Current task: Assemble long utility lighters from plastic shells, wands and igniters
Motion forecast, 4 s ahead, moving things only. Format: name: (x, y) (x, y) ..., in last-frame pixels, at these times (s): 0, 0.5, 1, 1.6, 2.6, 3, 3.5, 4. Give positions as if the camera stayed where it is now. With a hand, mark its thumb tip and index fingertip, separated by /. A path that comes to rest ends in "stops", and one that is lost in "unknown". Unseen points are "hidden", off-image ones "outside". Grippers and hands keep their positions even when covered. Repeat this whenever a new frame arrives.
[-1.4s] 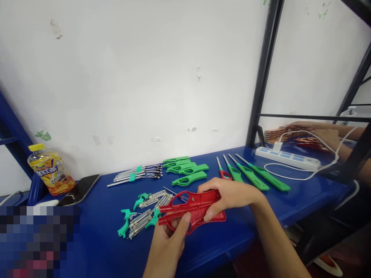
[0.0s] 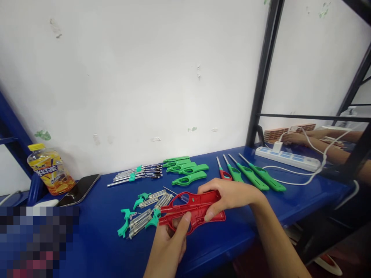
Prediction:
red lighter shell half: (194, 214) (194, 214) (194, 213) (193, 218) (192, 240) stops
red lighter shell half: (194, 198) (194, 199) (195, 197) (194, 189) (204, 190) stops
left hand: (193, 207)/(184, 227) (193, 208)/(183, 229) (178, 200)/(180, 236) (168, 213)/(170, 225) (159, 227)/(167, 231) (147, 217)/(148, 225) (142, 181)/(141, 174) (140, 184)/(140, 177)
right hand: (207, 227)/(207, 209) (207, 227)/(207, 210) (206, 223)/(210, 209) (198, 185)/(214, 194) (202, 185)/(204, 186) (202, 181)/(201, 186) stops

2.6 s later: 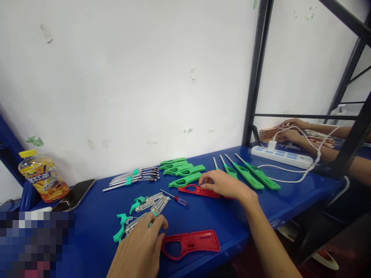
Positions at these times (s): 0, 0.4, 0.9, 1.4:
left hand: (156, 230)/(164, 235) (144, 221)/(145, 229) (139, 184)/(138, 177) (137, 188)/(137, 180)

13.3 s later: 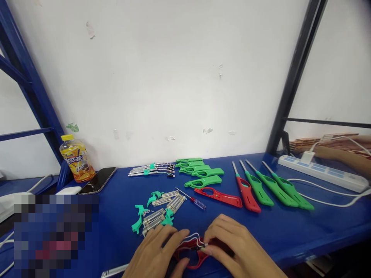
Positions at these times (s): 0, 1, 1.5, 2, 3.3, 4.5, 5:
metal wand with wired igniter: (117, 270) (125, 266) (123, 262) (114, 263) (107, 266) (116, 262) (115, 265)
teal plastic trigger: hidden hidden hidden hidden (185, 251) (193, 247) (194, 249)
left hand: (178, 251)/(190, 231) (179, 248)/(188, 245) (181, 236)/(188, 243) (173, 234)/(185, 228) (170, 246)/(174, 255) (181, 239)/(183, 251) (182, 241)/(184, 251)
right hand: (203, 245)/(206, 250) (203, 251)/(206, 251) (204, 249)/(206, 250) (202, 247)/(205, 248) (205, 243)/(205, 250) (205, 248)/(204, 249) (197, 258)/(193, 249)

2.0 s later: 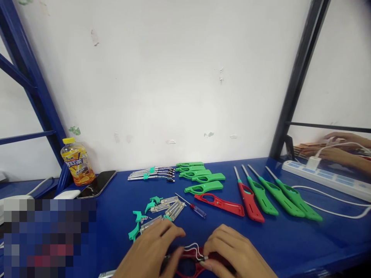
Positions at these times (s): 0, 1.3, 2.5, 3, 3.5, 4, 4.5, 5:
metal wand with wired igniter: (109, 274) outside (112, 273) (110, 277) outside outside (111, 277) (114, 275)
teal plastic trigger: hidden (183, 263) (193, 259) (194, 261) (192, 253) (191, 254) (193, 255) (193, 252)
left hand: (172, 243)/(184, 237) (168, 257)/(172, 267) (180, 249)/(182, 263) (181, 252)/(183, 263) (171, 260)/(178, 263) (178, 252)/(180, 259) (176, 248)/(181, 258) (175, 245)/(182, 254)
right hand: (202, 259)/(205, 260) (205, 255)/(206, 263) (205, 261)/(204, 262) (196, 271)/(193, 261) (195, 261)/(191, 258) (194, 264)/(190, 259) (195, 264)/(191, 259) (197, 259)/(190, 255)

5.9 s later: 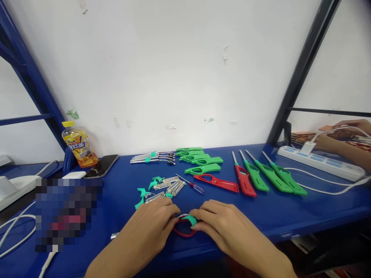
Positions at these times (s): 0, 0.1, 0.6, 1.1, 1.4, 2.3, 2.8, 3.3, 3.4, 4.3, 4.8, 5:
metal wand with wired igniter: (116, 235) (116, 235) (118, 234) (120, 234) (121, 233) (119, 235) (119, 235) (120, 236) (120, 236) (163, 225) (166, 225) (167, 225)
left hand: (174, 216)/(181, 221) (174, 215)/(180, 222) (177, 221)/(181, 227) (176, 216)/(179, 225) (176, 214)/(180, 223) (173, 215)/(178, 226) (169, 216)/(178, 224) (172, 218)/(180, 224) (175, 219)/(182, 223) (155, 216)/(165, 218) (161, 219)/(165, 234) (159, 220)/(162, 235)
right hand: (193, 225)/(186, 221) (193, 225)/(186, 221) (195, 221)/(189, 224) (195, 221)/(193, 228) (195, 220)/(192, 228) (200, 223)/(197, 224) (200, 223)/(197, 224) (200, 223)/(198, 226) (201, 223)/(198, 227) (200, 226)/(198, 230) stops

